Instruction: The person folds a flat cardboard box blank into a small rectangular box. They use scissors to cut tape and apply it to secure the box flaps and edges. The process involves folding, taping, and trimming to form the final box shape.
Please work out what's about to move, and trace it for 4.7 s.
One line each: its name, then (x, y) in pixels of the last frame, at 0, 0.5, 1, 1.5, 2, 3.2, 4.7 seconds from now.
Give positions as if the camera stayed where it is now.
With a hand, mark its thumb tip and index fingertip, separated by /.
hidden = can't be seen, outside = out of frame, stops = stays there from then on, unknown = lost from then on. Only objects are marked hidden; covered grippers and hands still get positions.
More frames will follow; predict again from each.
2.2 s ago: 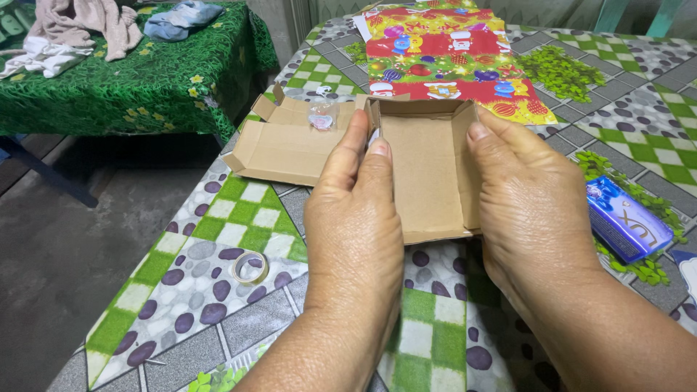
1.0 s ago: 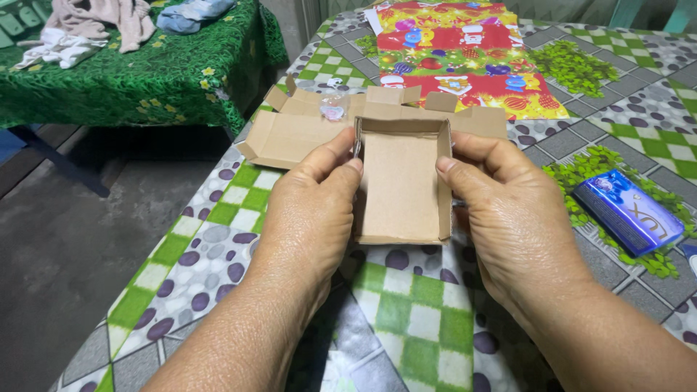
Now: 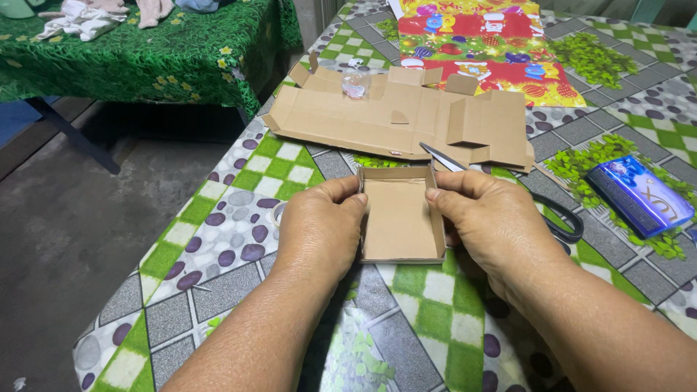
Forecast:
small yellow tape roll: (285, 216) (285, 216) (285, 216) (285, 216) (285, 216) (362, 156) (481, 135)
left hand: (362, 198)/(359, 183) (364, 200)/(360, 195) (364, 200)/(359, 198) (353, 193)/(340, 184) (273, 184)/(272, 192) (345, 144)/(340, 158) (408, 147)/(423, 156)
right hand: (428, 193)/(421, 187) (431, 196)/(430, 204) (428, 198)/(429, 209) (433, 192)/(434, 202) (441, 181)/(443, 185) (450, 155)/(437, 147) (480, 119)/(464, 113)

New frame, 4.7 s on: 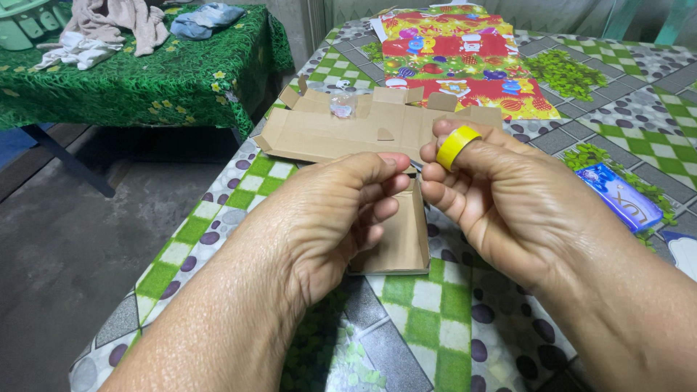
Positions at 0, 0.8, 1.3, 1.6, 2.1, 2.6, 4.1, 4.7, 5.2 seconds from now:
small yellow tape roll: (458, 147) (447, 131) (448, 147) (435, 152) (442, 158) (438, 162) (414, 171) (417, 174) (416, 182)
left hand: (389, 161)/(404, 169) (442, 155)/(439, 151) (455, 177)/(430, 161) (426, 171)/(422, 164) (427, 174)/(427, 168) (431, 190)/(436, 191) (401, 164)/(395, 148) (409, 171)/(401, 161) (404, 174)/(401, 169)
right hand: (456, 133)/(441, 127) (457, 122)/(442, 133) (442, 132)/(431, 146) (431, 155)/(417, 163) (435, 162)/(425, 165) (432, 171)/(432, 169) (426, 179)/(425, 193) (424, 181)/(425, 195) (422, 186)/(425, 200)

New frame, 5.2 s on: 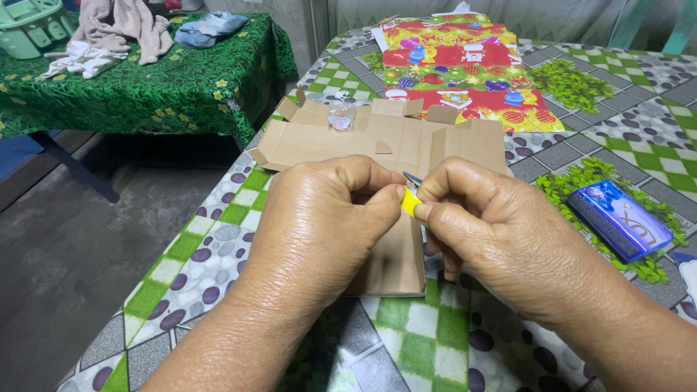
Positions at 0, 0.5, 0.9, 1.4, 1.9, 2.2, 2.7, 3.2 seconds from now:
small yellow tape roll: (411, 203) (407, 202) (408, 202) (402, 177) (407, 179) (416, 180) (401, 173) (397, 189)
left hand: (397, 196)/(395, 190) (397, 193)/(389, 190) (395, 194)/(391, 187) (400, 199)/(397, 165) (404, 198)/(394, 175) (405, 196)/(395, 186) (388, 173)/(384, 167) (388, 174)/(381, 174)
right hand: (417, 207)/(420, 221) (416, 207)/(420, 223) (416, 207)/(420, 223) (416, 209)/(410, 205) (425, 215)/(424, 214) (427, 212)/(428, 212) (412, 183)/(411, 202) (401, 193)/(401, 215)

